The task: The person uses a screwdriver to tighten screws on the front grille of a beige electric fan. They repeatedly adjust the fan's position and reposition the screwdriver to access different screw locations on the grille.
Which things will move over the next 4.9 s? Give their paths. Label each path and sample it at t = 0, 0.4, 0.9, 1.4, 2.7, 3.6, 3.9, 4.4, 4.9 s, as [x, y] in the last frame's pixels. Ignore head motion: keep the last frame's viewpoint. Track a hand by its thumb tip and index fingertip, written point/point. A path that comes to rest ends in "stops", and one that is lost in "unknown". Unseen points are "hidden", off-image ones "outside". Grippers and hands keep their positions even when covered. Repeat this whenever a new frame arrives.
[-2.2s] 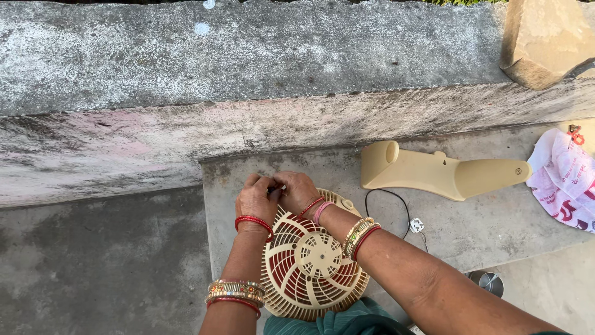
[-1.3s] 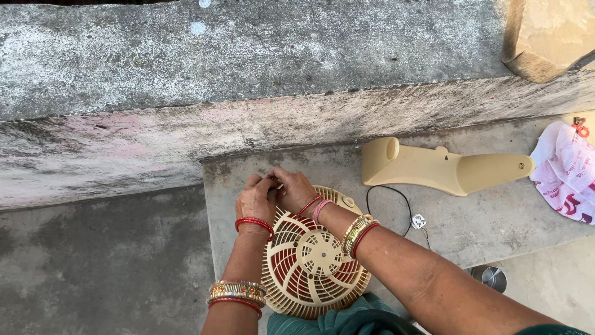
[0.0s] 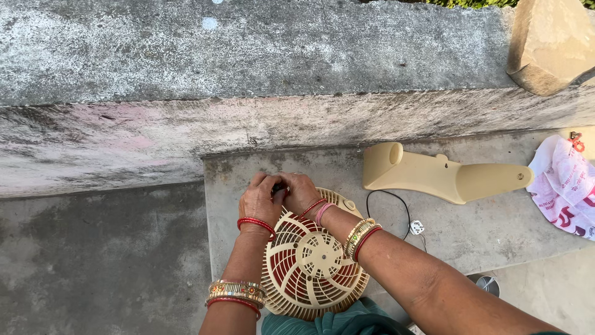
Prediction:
beige electric fan head with red blades: [315, 254] [313, 252] [319, 252] [315, 249] [313, 251] [302, 247] [301, 248] [301, 249] [306, 252]
left hand: [282, 191]/[280, 181] [281, 187]/[282, 179] [285, 192]/[277, 188] [281, 187]/[286, 177] [287, 185]/[277, 178] [286, 182]/[289, 163] [284, 185]/[284, 169] [280, 187]/[285, 165] [255, 211]/[247, 204]
right hand: [280, 192]/[273, 183] [279, 190]/[275, 182] [280, 190]/[276, 184] [279, 189]/[277, 182] [277, 190]/[272, 180] [283, 194]/[280, 190] [281, 197]/[276, 192] [282, 199]/[278, 195] [273, 203]/[273, 199]

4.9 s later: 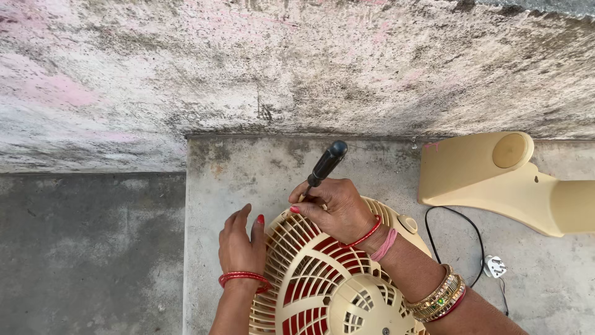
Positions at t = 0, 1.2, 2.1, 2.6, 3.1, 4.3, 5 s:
beige electric fan head with red blades: [342, 294] [328, 279] [329, 289] [331, 287] [332, 285] [325, 278] [321, 278]
black-handled screwdriver: [314, 181] [324, 211] [302, 204] [284, 204] [271, 210] stops
left hand: [259, 214]/[246, 201] [299, 249]/[262, 225] [293, 251]/[263, 223] [286, 222]/[285, 190] [275, 225]/[271, 209] [274, 228]/[277, 200] [282, 220]/[258, 207]
right hand: [294, 208]/[293, 200] [288, 224]/[278, 219] [281, 225]/[272, 224] [277, 229]/[265, 224] [270, 234]/[262, 227] [265, 235]/[254, 230] [264, 235]/[254, 226]

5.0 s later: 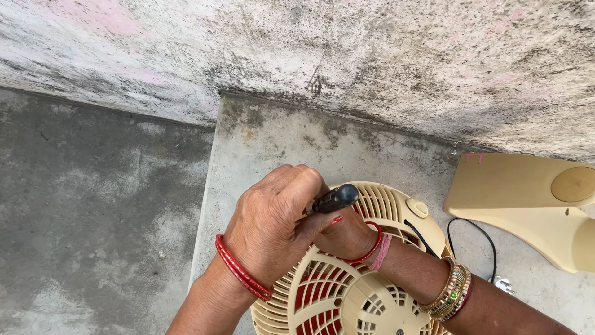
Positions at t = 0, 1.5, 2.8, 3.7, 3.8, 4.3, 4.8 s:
beige electric fan head with red blades: [352, 282] [347, 282] [344, 283] [341, 283] [341, 284] [341, 290] [340, 291]
black-handled screwdriver: [318, 206] [316, 206] [321, 194] [336, 204] [335, 199] [327, 194] [327, 184]
left hand: [334, 216]/[314, 198] [329, 221]/[340, 186] [323, 205]/[333, 180] [332, 220]/[355, 183] [336, 216]/[339, 187] [341, 207]/[342, 181] [335, 208]/[342, 175]
right hand: [296, 224]/[289, 212] [284, 226]/[283, 212] [285, 223]/[284, 209] [280, 216]/[265, 206] [278, 216]/[268, 203] [277, 213]/[275, 196] [280, 220]/[277, 197]

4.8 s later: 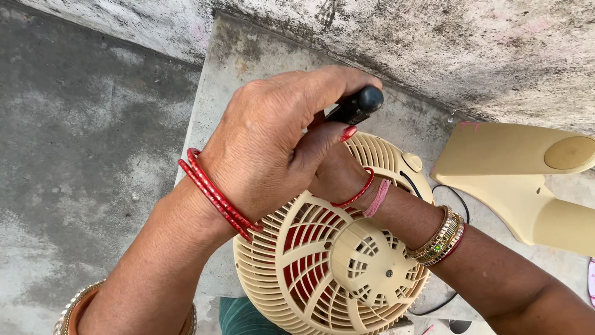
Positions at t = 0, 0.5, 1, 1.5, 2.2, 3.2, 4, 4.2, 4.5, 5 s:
beige electric fan head with red blades: [335, 236] [332, 238] [329, 240] [333, 237] [337, 231] [337, 231] [336, 238] [337, 236] [330, 239] [322, 248]
black-handled screwdriver: [337, 115] [310, 139] [318, 171] [351, 120] [289, 117] [288, 118] [310, 105] [309, 104] [346, 110] [373, 137]
left hand: [352, 130]/[372, 81] [277, 161]/[256, 119] [249, 186]/[252, 182] [266, 169]/[263, 177] [266, 172]/[265, 176] [286, 161]/[284, 159] [265, 171]/[254, 167] [243, 198]/[241, 203] [260, 164]/[262, 170] [283, 154]/[278, 162]
right hand: [276, 162]/[274, 137] [282, 169]/[278, 165] [281, 181]/[278, 172] [306, 153]/[296, 148] [337, 148]/[336, 138] [334, 151]/[334, 143] [345, 132]/[337, 130] [345, 132]/[335, 129] [371, 141]/[360, 139] [388, 176]/[374, 176]

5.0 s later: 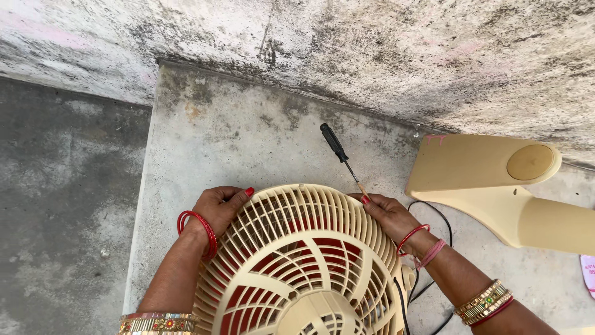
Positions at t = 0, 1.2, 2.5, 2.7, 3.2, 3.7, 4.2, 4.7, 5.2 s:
black-handled screwdriver: [346, 163] [318, 155] [302, 145] [319, 125] [382, 105] [416, 158] [395, 164] [385, 161] [377, 161]
left hand: [251, 191]/[249, 198] [254, 198]/[254, 202] [273, 185]/[264, 187] stops
right hand: [364, 202]/[351, 202] [338, 190]/[330, 192] [318, 179]/[312, 180] [337, 171]/[331, 165] [361, 172]/[343, 172] [344, 180]/[349, 176] [331, 175]/[338, 175] [326, 174]/[333, 175] [323, 175]/[331, 176]

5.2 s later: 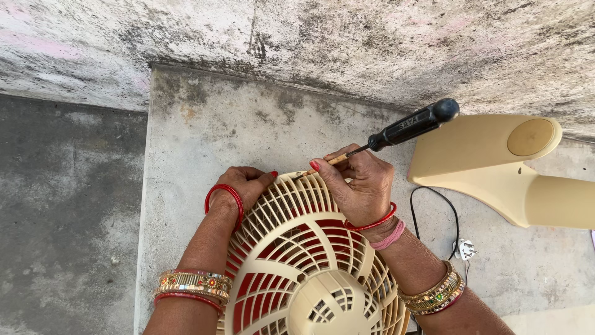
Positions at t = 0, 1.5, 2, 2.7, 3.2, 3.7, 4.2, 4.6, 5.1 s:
black-handled screwdriver: [371, 144] [337, 162] [347, 173] [345, 160] [314, 188] [318, 163] [328, 161] [348, 168] [347, 158]
left hand: [274, 176]/[266, 180] [267, 174]/[264, 174] [290, 180]/[275, 170] [308, 225]/[275, 172] [304, 221]/[274, 175] [331, 176]/[354, 133] [365, 179]/[389, 119] [373, 191]/[410, 138] [386, 181]/[418, 120]
right hand: [317, 163]/[326, 163] [305, 179]/[304, 173] [304, 181]/[304, 169] [297, 171]/[298, 164] [295, 186]/[283, 179] [294, 180]/[287, 169] [290, 181]/[290, 166] [306, 184]/[296, 169] [301, 170]/[291, 155]

